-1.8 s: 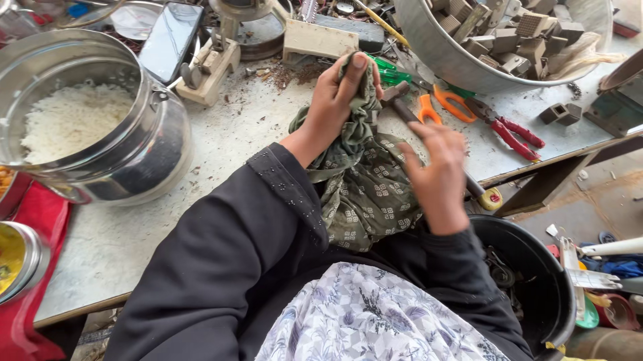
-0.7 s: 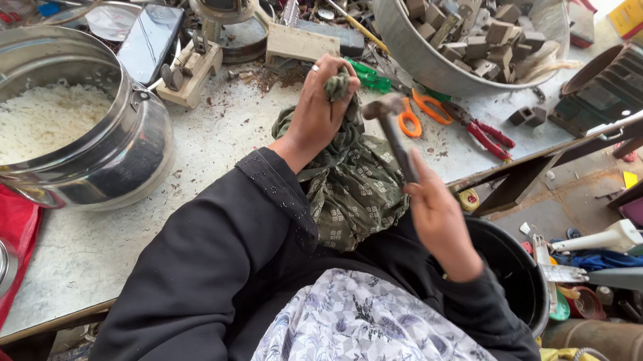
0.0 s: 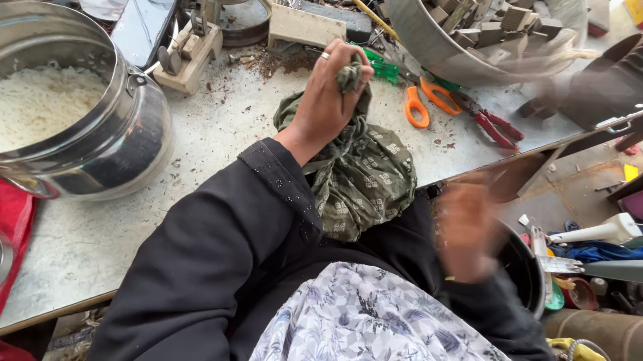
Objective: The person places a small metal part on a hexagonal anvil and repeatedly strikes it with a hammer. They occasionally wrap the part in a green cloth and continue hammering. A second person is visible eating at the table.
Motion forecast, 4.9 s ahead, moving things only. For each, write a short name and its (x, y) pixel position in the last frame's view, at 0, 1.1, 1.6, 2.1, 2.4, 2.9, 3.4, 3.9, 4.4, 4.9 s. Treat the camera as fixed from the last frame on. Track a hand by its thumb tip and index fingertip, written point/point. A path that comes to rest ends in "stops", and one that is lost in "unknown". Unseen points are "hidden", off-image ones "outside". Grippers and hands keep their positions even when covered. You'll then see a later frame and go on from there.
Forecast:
claw hammer: (522, 145) (410, 160) (430, 164) (418, 165) (414, 164) (408, 141) (412, 150) (427, 151) (454, 156) (454, 156)
green patterned cloth: (357, 168) (356, 173) (360, 174) (357, 176) (352, 175) (354, 171) (351, 175) (356, 177) (341, 173) (342, 168)
left hand: (369, 74)/(361, 57) (359, 84)/(347, 58) (370, 78)/(367, 52) (348, 70)/(365, 53) (372, 84)/(353, 77) (353, 64)/(342, 63) (344, 72)/(330, 68) (373, 90)/(351, 61) (358, 51)/(345, 54) (350, 106)/(357, 32)
right hand: (432, 191)/(440, 165) (409, 191)/(410, 157) (420, 194)/(429, 160) (410, 194)/(416, 159) (408, 194)/(413, 159) (417, 177)/(421, 138) (411, 184)/(414, 149) (421, 163)/(421, 142) (360, 119)/(371, 85) (362, 111)/(367, 81)

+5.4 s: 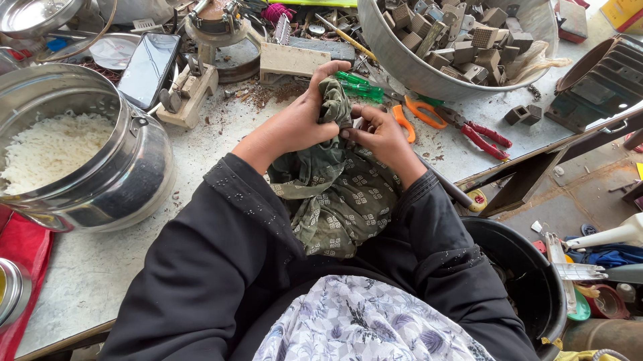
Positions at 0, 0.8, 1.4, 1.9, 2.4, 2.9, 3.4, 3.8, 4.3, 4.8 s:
claw hammer: (434, 173) (412, 162) (471, 163) (380, 167) (373, 159) (384, 166) (383, 166) (456, 130) (397, 143) (397, 149)
green patterned cloth: (337, 186) (341, 189) (339, 188) (333, 189) (333, 188) (335, 183) (329, 183) (333, 184) (335, 184) (323, 192)
silver metal bar part: (357, 123) hidden hidden hidden hidden hidden hidden hidden hidden (357, 158)
left hand: (336, 126)/(346, 59) (338, 96)/(326, 83) (336, 101)/(320, 88) (335, 102)/(318, 87) (336, 105)/(320, 80) (329, 92)/(318, 82) (344, 103)/(329, 100) (331, 93)/(316, 97) (303, 78)/(303, 91) (327, 121)/(324, 114)
right hand: (340, 133)/(341, 108) (422, 174)/(427, 165) (438, 206)/(460, 167) (404, 201)/(404, 170) (393, 185)/(390, 158) (400, 197)/(394, 166) (388, 197)/(386, 159) (426, 182)/(443, 138) (401, 166)/(401, 134) (353, 168)/(357, 130)

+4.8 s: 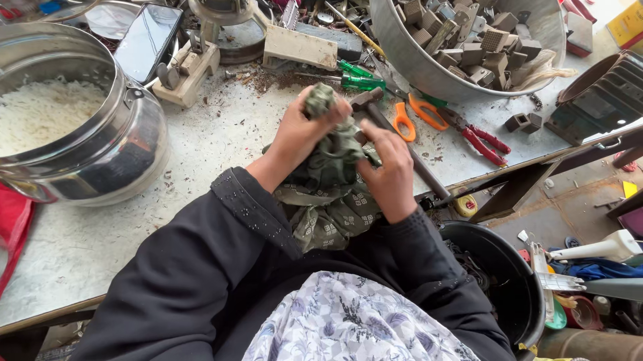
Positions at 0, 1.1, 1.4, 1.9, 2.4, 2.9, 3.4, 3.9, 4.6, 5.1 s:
green patterned cloth: (330, 180) (325, 187) (324, 188) (320, 198) (328, 196) (335, 201) (336, 205) (323, 208) (331, 198) (330, 192)
silver metal bar part: (366, 149) (366, 140) (358, 149) (345, 160) (347, 156) (339, 166) (340, 169) (332, 173) (335, 187) (336, 182)
dark square cap: (374, 156) (376, 147) (371, 154) (360, 165) (362, 162) (355, 171) (357, 173) (348, 178) (352, 193) (353, 188)
left hand: (342, 109)/(337, 102) (358, 146)/(355, 110) (347, 152)/(346, 132) (325, 171)/(324, 143) (333, 159)/(333, 124) (333, 167)/(326, 156) (335, 171)/(326, 163) (329, 180)/(316, 166) (321, 193)/(319, 177) (325, 193)/(317, 180)
right hand: (359, 160)/(368, 122) (361, 156)/(370, 133) (361, 159)/(366, 131) (356, 171)/(348, 141) (347, 176)/(349, 143) (340, 183)/(346, 148) (339, 186)/(350, 159) (334, 191)/(344, 165) (335, 202)/(346, 184) (337, 201)/(342, 175)

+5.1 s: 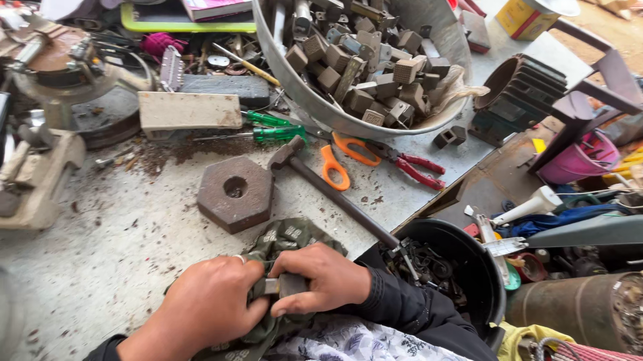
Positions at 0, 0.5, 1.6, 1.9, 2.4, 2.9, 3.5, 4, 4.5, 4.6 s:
green patterned cloth: (266, 296) (257, 322) (262, 327) (263, 320) (244, 327) (245, 325) (277, 293) (255, 266) (246, 296) (250, 296)
silver metal bar part: (270, 286) (268, 294) (272, 288) (273, 286) (252, 269) (253, 287) (237, 277) (244, 298) (183, 321) (178, 320)
dark square cap: (292, 286) (290, 301) (293, 301) (292, 299) (275, 285) (269, 294) (251, 269) (261, 287) (289, 205) (292, 197)
left hand: (260, 300)/(247, 285) (260, 309)/(248, 291) (264, 301)/(249, 294) (265, 300)/(253, 286) (248, 282)/(229, 269) (250, 302)/(230, 284) (230, 301)/(222, 271) (220, 303)/(220, 288) (176, 324)/(177, 307) (179, 330)/(172, 316)
right hand: (277, 317)/(276, 276) (277, 326)/(279, 287) (280, 312)/(280, 278) (288, 319)/(282, 272) (294, 296)/(247, 252) (255, 320)/(261, 285) (245, 303)/(263, 286) (268, 300)/(263, 289) (276, 240)/(277, 212) (273, 229)/(270, 200)

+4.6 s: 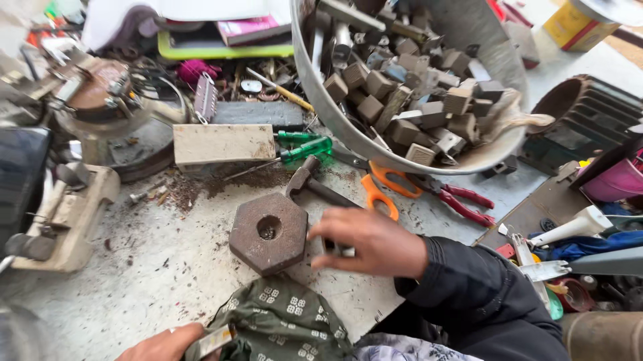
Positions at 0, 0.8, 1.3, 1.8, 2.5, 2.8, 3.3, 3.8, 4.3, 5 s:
green patterned cloth: (281, 323) outside outside outside outside outside outside outside outside outside
silver metal bar part: (212, 342) (222, 315) (225, 314) (224, 311) (220, 307) (226, 299) (264, 267) (274, 307) (290, 290) (306, 285)
dark square cap: (340, 249) (360, 254) (354, 256) (356, 255) (359, 265) (375, 249) (459, 190) (468, 207) stops
left hand: (212, 353)/(207, 337) (225, 336)/(215, 312) (228, 336)/(217, 314) (226, 334)/(215, 311) (224, 329)/(211, 306) (234, 312)/(211, 306) (260, 279)/(239, 275) (269, 308)/(261, 287) (227, 269)/(230, 263) (295, 330)/(289, 289)
right hand: (314, 272)/(312, 239) (339, 269)/(348, 250) (341, 270)/(352, 257) (347, 263)/(355, 253) (354, 265)/(347, 248) (369, 248)/(371, 239) (466, 189)/(470, 182) (274, 329)/(274, 298) (312, 303)/(313, 280) (347, 270)/(316, 256)

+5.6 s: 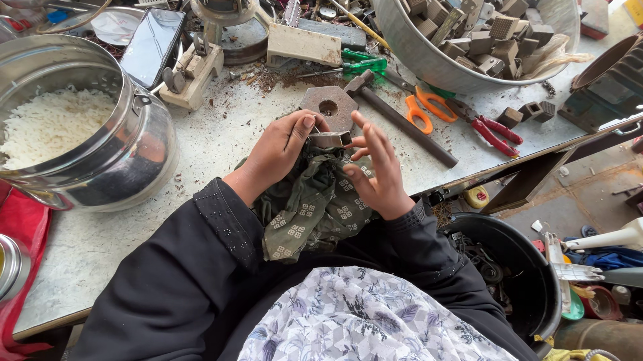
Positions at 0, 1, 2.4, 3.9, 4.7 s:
silver metal bar part: (330, 139) (349, 160) hidden hidden hidden
silver metal bar with dark cap: hidden hidden (535, 2) (344, 139) (350, 155)
left hand: (311, 116)/(322, 130) (333, 145)/(331, 142) (345, 151)/(344, 105) (323, 151)/(337, 128) (328, 163)/(345, 147)
right hand: (343, 169)/(368, 122) (347, 172)/(382, 159) (537, 55)/(574, 35) (359, 170)/(423, 115) (401, 181)/(413, 112)

